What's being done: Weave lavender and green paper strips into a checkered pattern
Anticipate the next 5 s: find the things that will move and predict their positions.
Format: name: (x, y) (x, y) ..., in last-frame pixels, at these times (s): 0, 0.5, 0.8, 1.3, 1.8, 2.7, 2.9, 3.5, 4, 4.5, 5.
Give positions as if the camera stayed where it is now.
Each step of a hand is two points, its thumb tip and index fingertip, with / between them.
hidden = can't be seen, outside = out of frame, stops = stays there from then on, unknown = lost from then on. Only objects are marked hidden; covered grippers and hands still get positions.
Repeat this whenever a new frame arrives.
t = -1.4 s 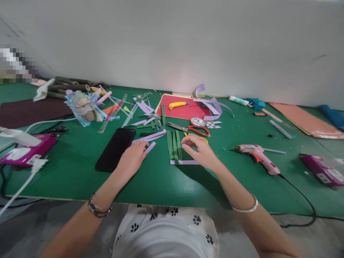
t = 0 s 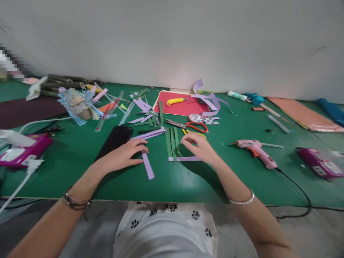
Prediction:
lavender paper strip: (148, 166) (153, 153) (160, 146) (155, 121) (113, 101) (140, 115) (143, 117) (140, 117) (134, 121) (151, 144) (157, 143)
lavender paper strip: hidden hidden (146, 158) (154, 150) (151, 144) (156, 146) stops
left hand: (144, 159)/(146, 156) (147, 156)/(139, 162) (156, 149)/(151, 156) (156, 127)/(153, 134) (126, 112)/(125, 120) (139, 126)/(137, 126) (141, 128)/(140, 129) (138, 126)/(138, 126) (135, 132)/(135, 132) (144, 147)/(147, 142) (150, 149)/(155, 145)
right hand: (183, 141)/(183, 145) (184, 141)/(183, 144) (173, 147)/(170, 138) (172, 146)/(173, 141) (174, 143)/(173, 142) (171, 133)/(168, 128) (168, 135)/(162, 126) (168, 131)/(161, 128) (167, 133)/(164, 129) (168, 133)/(166, 132) (168, 132)/(168, 130)

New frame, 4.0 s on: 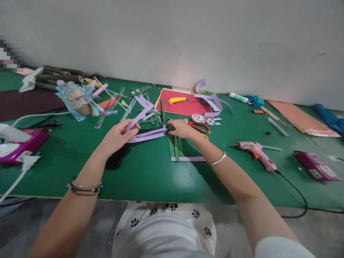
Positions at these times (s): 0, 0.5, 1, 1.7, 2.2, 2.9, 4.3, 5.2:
lavender paper strip: (138, 119) (153, 143) (159, 142) (156, 141) (161, 133) (165, 133) (166, 131) (175, 140)
left hand: (139, 131)/(138, 130) (146, 146)/(149, 140) (152, 148)/(156, 144) (157, 142)/(158, 143) (155, 134)/(157, 138) (163, 139)/(164, 136) (166, 131)/(169, 136) (175, 138)/(174, 133)
right hand: (169, 132)/(166, 128) (170, 132)/(168, 131) (170, 131)/(170, 130) (171, 129)/(168, 131) (172, 131)/(165, 119) (176, 134)/(165, 118) (176, 137)/(170, 132) (179, 140)/(175, 135)

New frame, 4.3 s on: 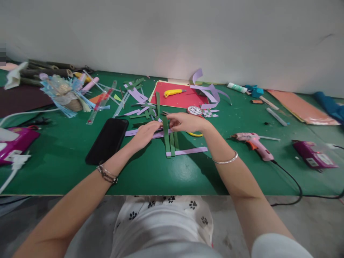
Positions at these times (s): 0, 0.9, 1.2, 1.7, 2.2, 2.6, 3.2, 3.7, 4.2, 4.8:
lavender paper strip: (160, 125) (170, 133) (169, 131) (164, 123) (166, 128) (165, 127) (165, 127) (161, 127) (164, 129) (168, 127)
left hand: (160, 125)/(164, 129) (170, 131)/(169, 126) (170, 134)/(169, 133) (163, 127)/(162, 130) (164, 132)/(164, 133) (164, 131)/(163, 134) (164, 132)/(164, 134) (162, 133)/(162, 135) (164, 134)/(163, 133) (167, 133)/(166, 129)
right hand: (170, 131)/(165, 126) (174, 133)/(170, 128) (174, 132)/(171, 124) (173, 129)/(167, 128) (173, 132)/(171, 131) (168, 135)/(170, 134) (168, 135)/(169, 137) (167, 130)/(165, 133) (171, 131)/(166, 130) (176, 126)/(174, 122)

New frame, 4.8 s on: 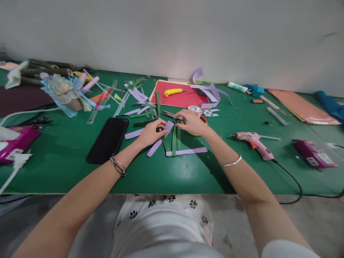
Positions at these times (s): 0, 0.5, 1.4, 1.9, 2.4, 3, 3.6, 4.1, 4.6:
lavender paper strip: (168, 126) (168, 125) (167, 125) (163, 122) (162, 122) (163, 127) (163, 129) (161, 123) (167, 129)
left hand: (167, 132)/(167, 128) (167, 131)/(166, 130) (168, 130)/(167, 131) (166, 126)/(165, 129) (165, 125)/(163, 128) (169, 130)/(168, 134) (171, 132)/(170, 134) (168, 130)/(165, 131) (166, 135)/(168, 136)
right hand: (176, 125)/(174, 121) (175, 131)/(168, 121) (170, 126)/(167, 128) (172, 127)/(174, 128) (179, 134)/(179, 132) (179, 134)/(180, 133) (177, 136)/(176, 135) (169, 127)/(175, 129) (179, 128)/(175, 123)

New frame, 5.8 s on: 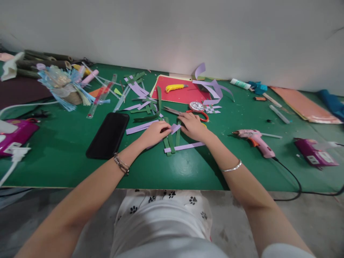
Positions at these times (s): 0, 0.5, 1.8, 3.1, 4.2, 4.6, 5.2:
right hand: (182, 127)/(175, 122) (181, 119)/(176, 122) (179, 128)/(178, 124) (179, 130)/(177, 129) (175, 131)/(179, 132) stops

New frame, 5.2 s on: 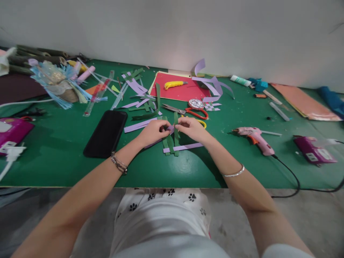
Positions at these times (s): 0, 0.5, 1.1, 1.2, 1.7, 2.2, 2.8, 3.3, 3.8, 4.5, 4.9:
lavender paper strip: (170, 128) (172, 128) (173, 128) (172, 130) (170, 128) (169, 124) (169, 124) (169, 124) (169, 132) (161, 138) (160, 138)
lavender paper strip: hidden hidden hidden hidden (172, 133) (172, 134) (164, 139) (164, 141) stops
left hand: (170, 132)/(170, 133) (167, 132)/(167, 131) (169, 133)/(170, 133) (170, 132)/(170, 132) (170, 131)/(171, 132) (171, 127)/(170, 131) (170, 126)/(170, 131) (169, 126)/(172, 129) (168, 126)/(172, 125) (160, 144)/(162, 138) (159, 144)/(161, 138)
right hand: (175, 127)/(181, 129) (178, 123)/(181, 123) (177, 118)/(180, 124) (173, 124)/(179, 128) (174, 129)/(176, 130) (178, 130)/(181, 133) (179, 133)/(182, 135) (182, 134)/(184, 137) (185, 135)/(186, 137) (174, 132)/(170, 130) (171, 133)/(171, 134)

